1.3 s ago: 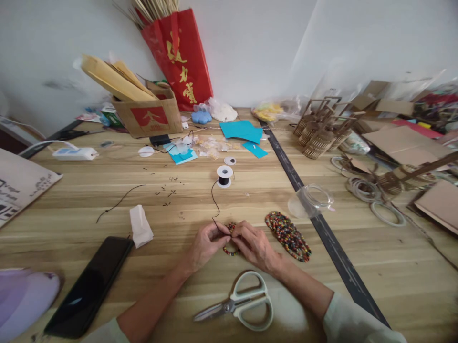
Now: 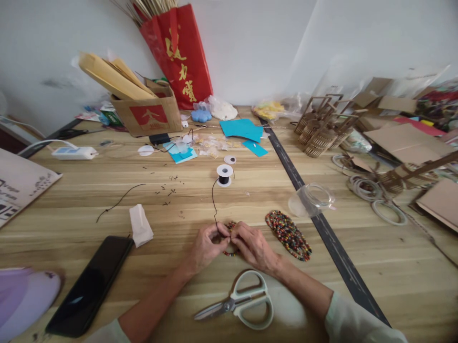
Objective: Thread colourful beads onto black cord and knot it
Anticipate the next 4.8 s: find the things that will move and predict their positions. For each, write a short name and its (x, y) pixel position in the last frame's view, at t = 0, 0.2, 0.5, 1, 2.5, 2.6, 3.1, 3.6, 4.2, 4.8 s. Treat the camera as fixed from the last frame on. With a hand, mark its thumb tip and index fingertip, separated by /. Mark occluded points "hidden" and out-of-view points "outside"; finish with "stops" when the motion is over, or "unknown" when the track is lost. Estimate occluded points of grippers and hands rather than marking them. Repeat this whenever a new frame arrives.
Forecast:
left hand: (234, 240)/(229, 240) (233, 238)/(228, 237) (233, 237)/(227, 232) (232, 237)/(228, 235) (229, 233)/(228, 238) (229, 234)/(228, 239) (233, 240)/(232, 233) (232, 239)/(230, 230) (234, 241)/(230, 236) (232, 239)/(230, 237)

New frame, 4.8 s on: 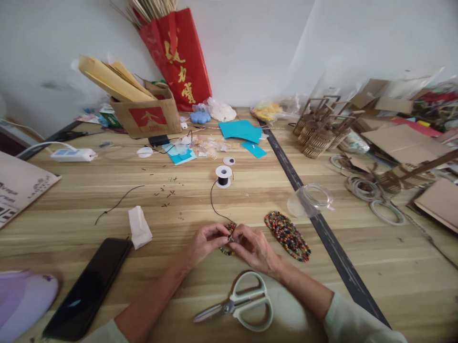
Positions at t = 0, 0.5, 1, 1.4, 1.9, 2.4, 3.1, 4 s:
black cord on a white spool: (215, 211) (220, 209) (222, 210) (224, 209) stops
right hand: (232, 245)/(234, 244) (234, 236)/(233, 235) (235, 237)/(231, 238) (237, 235)/(233, 244) (236, 235)/(236, 248) (237, 230)/(237, 230) (232, 244)/(230, 243) (235, 243)/(232, 246)

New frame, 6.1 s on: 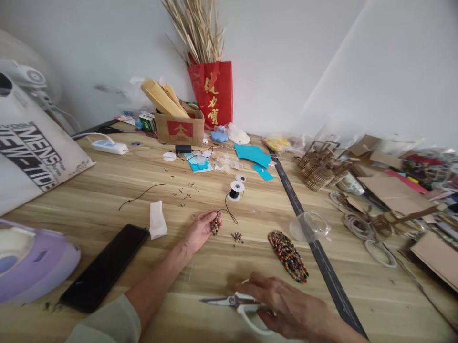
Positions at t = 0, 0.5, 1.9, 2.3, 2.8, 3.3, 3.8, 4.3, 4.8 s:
multicoloured bead bracelet: (215, 226) (207, 218) (210, 216) (211, 218) (211, 218) (211, 218) (210, 217) (205, 213) (202, 212)
white-handled scissors: (240, 302) (229, 219) (223, 217) (223, 219) stops
black cord on a white spool: (230, 214) (225, 202) stops
left hand: (218, 215)/(220, 214) (210, 206)/(210, 207) (212, 206)/(213, 208) (214, 209)/(215, 209) (214, 209)/(215, 212) (214, 208)/(215, 212) (213, 207)/(214, 208) (206, 203)/(204, 204) (200, 200)/(198, 203)
right hand: (259, 311)/(236, 298) (229, 234)/(227, 210) (224, 222)/(224, 204) (225, 222)/(223, 205) (224, 222)/(222, 208) (224, 223)/(221, 208) (226, 221)/(223, 206) (224, 226)/(223, 210) (223, 224)/(220, 219)

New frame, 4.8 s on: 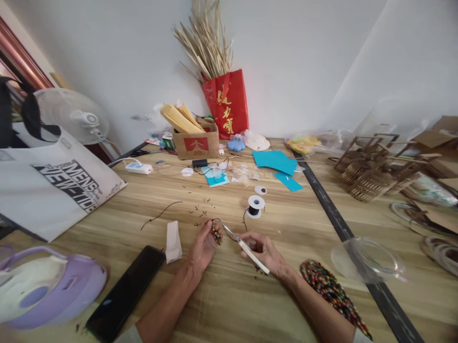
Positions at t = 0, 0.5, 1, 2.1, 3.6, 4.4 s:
black cord on a white spool: (244, 221) (244, 220) (245, 221) (245, 222) (234, 238) (234, 238)
right hand: (239, 253)/(237, 243) (237, 256)/(236, 245) (236, 256)/(235, 243) (236, 253)/(234, 242) (238, 252)/(232, 242) (255, 255)/(253, 253)

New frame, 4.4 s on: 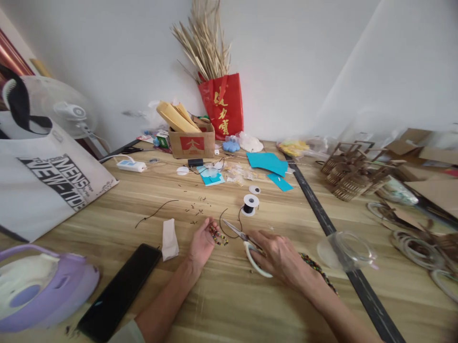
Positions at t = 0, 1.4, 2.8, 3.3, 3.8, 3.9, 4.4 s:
multicoloured bead bracelet: (213, 232) (266, 279) (335, 298) hidden hidden hidden hidden
white-handled scissors: (246, 240) (249, 313) stops
left hand: (211, 219)/(212, 220) (265, 271)/(275, 277) (251, 256)/(252, 258) (249, 255)/(252, 257) (248, 268)/(255, 259) (248, 266)/(254, 259) (249, 269)/(253, 262)
right hand: (251, 249)/(249, 247) (267, 279)/(268, 272) (341, 291)/(334, 296) (290, 277)/(282, 271) (259, 264)/(254, 261) (258, 263)/(253, 261) (257, 264)/(250, 262)

